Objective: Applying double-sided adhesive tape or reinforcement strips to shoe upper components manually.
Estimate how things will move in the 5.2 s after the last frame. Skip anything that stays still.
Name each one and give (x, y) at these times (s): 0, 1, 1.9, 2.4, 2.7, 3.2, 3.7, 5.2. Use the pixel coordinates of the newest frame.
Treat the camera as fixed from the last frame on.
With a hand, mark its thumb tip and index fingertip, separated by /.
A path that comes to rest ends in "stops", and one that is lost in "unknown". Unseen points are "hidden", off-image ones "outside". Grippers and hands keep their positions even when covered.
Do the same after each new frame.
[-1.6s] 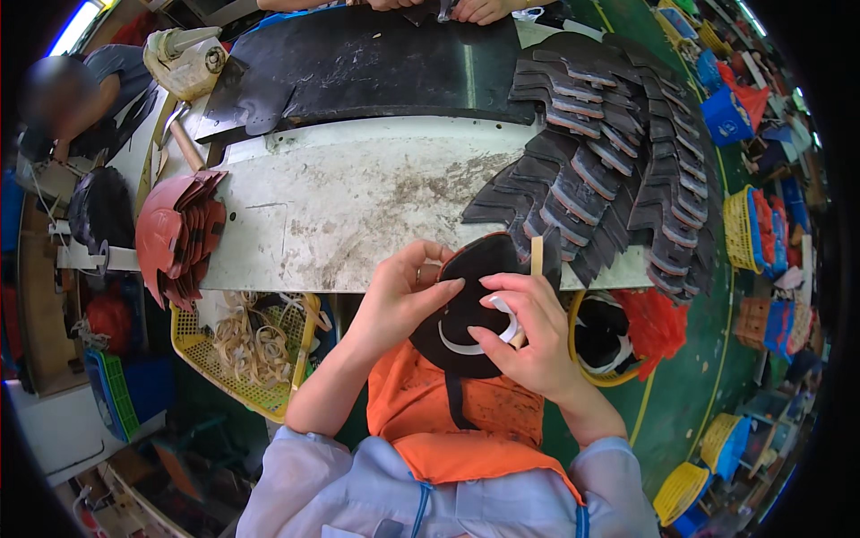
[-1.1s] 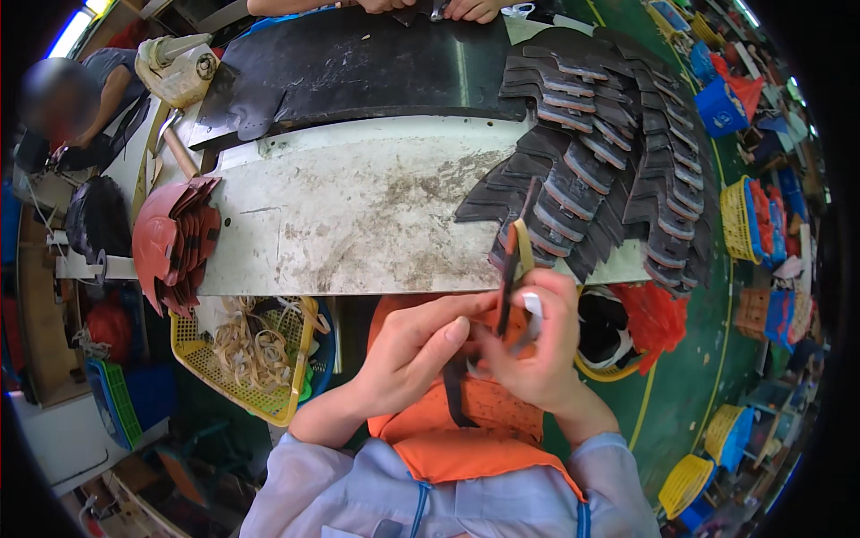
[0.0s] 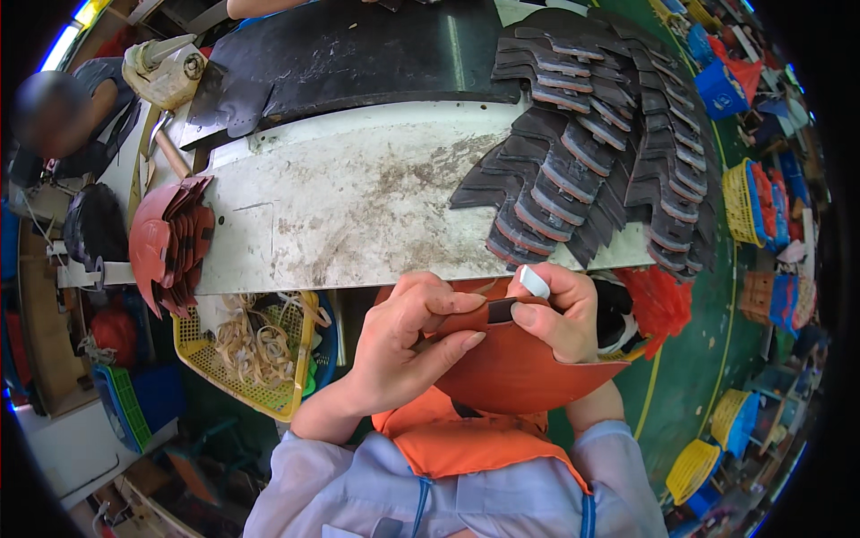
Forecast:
black and red-brown shoe upper piece: (517, 360) (494, 343) (119, 331) (74, 277) (106, 242) (151, 226) stops
white tape strip with tan backing: (533, 281) (523, 299) (551, 290) (560, 415) (519, 356) (478, 299) (478, 293) (506, 299)
left hand: (460, 335)/(466, 299) (456, 326)/(455, 294) (102, 337)/(102, 319) (45, 287)/(43, 289) (130, 241)/(130, 226) (382, 300)/(381, 263) (461, 306)/(457, 299) (151, 274)/(144, 233)
right hand: (513, 310)/(507, 294) (500, 338)/(497, 312) (550, 300)/(549, 300) outside/(332, 25) unknown

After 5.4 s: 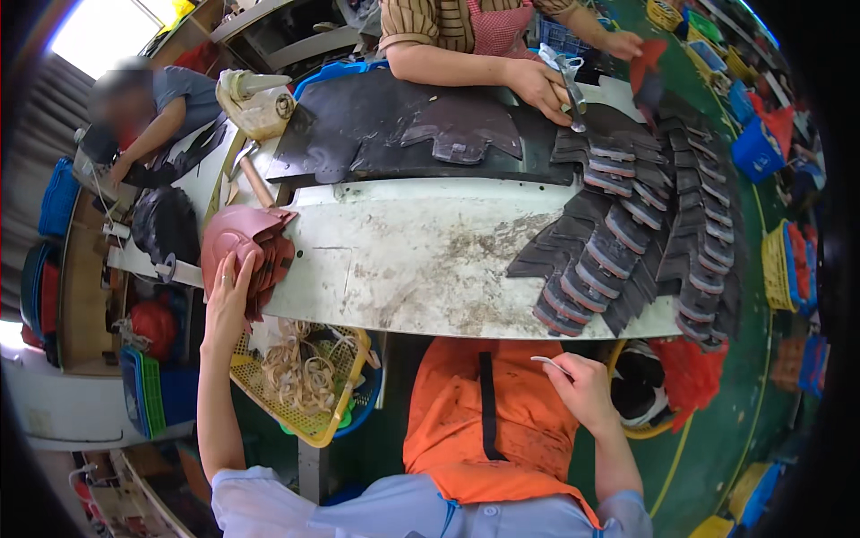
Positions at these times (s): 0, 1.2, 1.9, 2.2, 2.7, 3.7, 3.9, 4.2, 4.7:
black and red-brown shoe upper piece: (464, 125) (462, 124) (489, 287) (512, 333) (517, 342) (538, 328) (535, 327) (535, 331) (545, 330)
white tape strip with tan backing: (548, 362) (546, 366) (625, 336) (523, 343) (530, 310) (530, 327) (528, 326) (538, 299) (557, 281)
left hand: (242, 297)/(250, 255) (454, 169)/(456, 169) (428, 265)/(442, 231) (492, 305)/(513, 282) (516, 315)/(532, 290) (503, 309)/(520, 291) (501, 307)/(514, 289) (501, 311)/(512, 296) (502, 352)/(533, 336)
right hand: (548, 367)/(553, 366) (546, 369)/(551, 370) (624, 342)/(620, 347) (535, 344)/(543, 344) (528, 317)/(542, 322) (564, 355)/(590, 324) (521, 345)/(540, 313) (556, 301)/(567, 298) (557, 296)/(561, 282)

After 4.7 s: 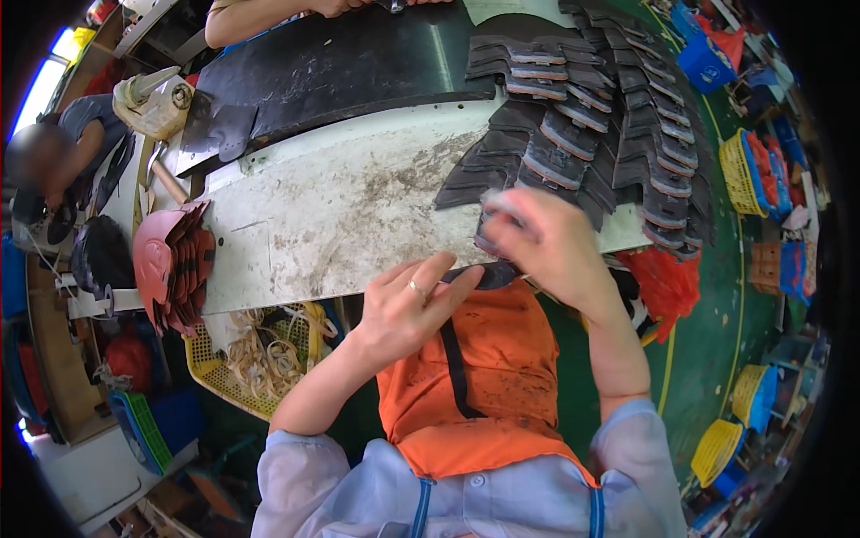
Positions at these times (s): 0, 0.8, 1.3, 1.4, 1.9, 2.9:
black and red-brown shoe upper piece: (486, 266) (464, 277) (466, 278) (465, 276) (463, 268) (446, 344)
white tape strip with tan backing: (494, 204) (466, 254) (467, 261) (489, 264) (534, 228) (501, 276)
left hand: (449, 298)/(478, 273) (451, 274)/(459, 249) (440, 275)/(441, 251) (436, 280)/(431, 253) (441, 250)/(437, 237) (427, 326)/(430, 281)
right hand: (497, 222)/(499, 206) (480, 252)/(474, 240) (486, 260)/(482, 248) (499, 271)/(499, 254) (508, 238)/(513, 207) (474, 321)/(450, 251)

